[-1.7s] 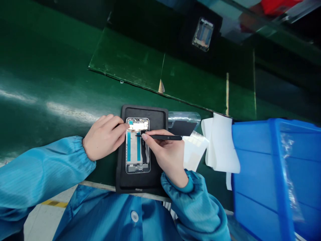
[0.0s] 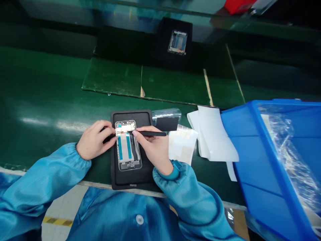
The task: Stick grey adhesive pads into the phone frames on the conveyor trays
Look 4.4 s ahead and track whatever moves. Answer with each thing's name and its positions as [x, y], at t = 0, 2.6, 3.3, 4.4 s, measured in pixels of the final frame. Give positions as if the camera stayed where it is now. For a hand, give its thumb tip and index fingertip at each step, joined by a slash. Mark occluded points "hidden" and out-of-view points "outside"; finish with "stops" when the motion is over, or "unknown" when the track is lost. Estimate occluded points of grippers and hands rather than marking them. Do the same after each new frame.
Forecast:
black tweezers: [148, 133] [216, 125] [213, 128] [205, 136]
black tray with phone frame: hidden [134, 70] [130, 151] [130, 151]
left hand: [115, 137]/[113, 134] [104, 46]/[104, 50] [160, 118]/[161, 107] [173, 123]/[171, 123]
right hand: [135, 132]/[136, 130] [205, 117]/[204, 118] [198, 121]/[199, 119] [190, 130]/[191, 128]

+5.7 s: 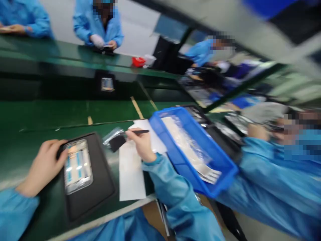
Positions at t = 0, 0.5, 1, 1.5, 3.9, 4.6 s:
black tweezers: [137, 132] [92, 141] [91, 142] [92, 142] hidden hidden
right hand: [125, 133]/[127, 133] [78, 147]/[83, 147] stops

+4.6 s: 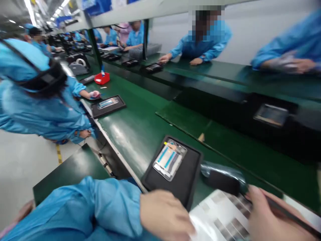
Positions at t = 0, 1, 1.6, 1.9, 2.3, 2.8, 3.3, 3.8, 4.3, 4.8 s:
black tweezers: hidden outside outside outside outside outside [253, 239] [219, 204] [214, 182] [198, 159]
small grey adhesive pad: hidden hidden [208, 217] [208, 217] [208, 217] [223, 227] [198, 196] [183, 180] [184, 165] [178, 151]
left hand: outside/[187, 232] [215, 202]/[220, 201] [211, 206]/[215, 207] [211, 204]/[215, 206] [211, 204]/[216, 207] [214, 204]/[218, 207] [198, 192]/[197, 194] [184, 175]/[182, 177] [159, 172]/[160, 166] [168, 151]/[165, 151]

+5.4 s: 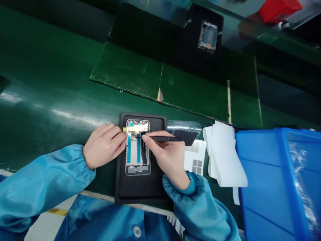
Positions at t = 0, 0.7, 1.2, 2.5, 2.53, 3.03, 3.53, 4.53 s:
black tweezers: [161, 138] [161, 138] [160, 139] [166, 136] [166, 135] [202, 138] [179, 160] [169, 150]
black tray with phone frame: [142, 159] [142, 159] [142, 159] [142, 159] [142, 159] [68, 139] [48, 140] [48, 140]
left hand: [126, 139]/[125, 138] [126, 138]/[125, 138] [126, 140]/[127, 137] [124, 136]/[126, 125] [122, 134]/[124, 122] [55, 100]/[49, 86] [158, 83]/[153, 74] [197, 64]/[190, 57]
right hand: [143, 136]/[146, 136] [143, 135]/[146, 136] [143, 136]/[146, 136] [150, 133]/[151, 131] [150, 132]/[151, 130] [184, 134]/[177, 126] [163, 163]/[160, 159] [164, 155]/[171, 162]

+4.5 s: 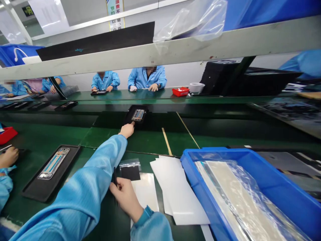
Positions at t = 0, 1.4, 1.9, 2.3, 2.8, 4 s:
black tweezers: [115, 179] [146, 168] [154, 170] [155, 170] [154, 171] [158, 170]
stacked black trays with phone frame: [137, 117] [97, 197] [94, 200] stops
left hand: [137, 128]/[134, 125] [95, 155]/[97, 153] [136, 170]/[137, 161] [137, 165]/[137, 164] [138, 166]/[137, 165] [131, 163]/[130, 157]
right hand: [110, 183]/[119, 192] [138, 164]/[140, 164] [143, 166]/[146, 164] [144, 166]/[147, 164] [142, 167]/[145, 165] [149, 165]/[153, 165]

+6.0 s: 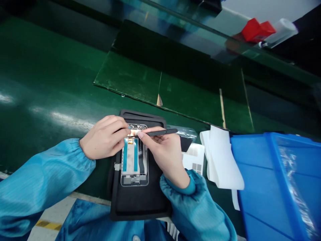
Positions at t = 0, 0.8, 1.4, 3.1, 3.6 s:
black tweezers: [157, 133] [180, 136] [231, 189] [263, 211] [253, 219]
small grey adhesive pad: hidden hidden [199, 177] [211, 190] [187, 190]
left hand: [124, 135]/[130, 134] [127, 142]/[131, 138] [173, 169]/[172, 165] [189, 177]/[190, 175] [188, 193]/[182, 190]
right hand: [139, 133]/[141, 134] [159, 132]/[161, 133] [212, 181]/[212, 179] [228, 193]/[226, 191] [212, 203]/[218, 201]

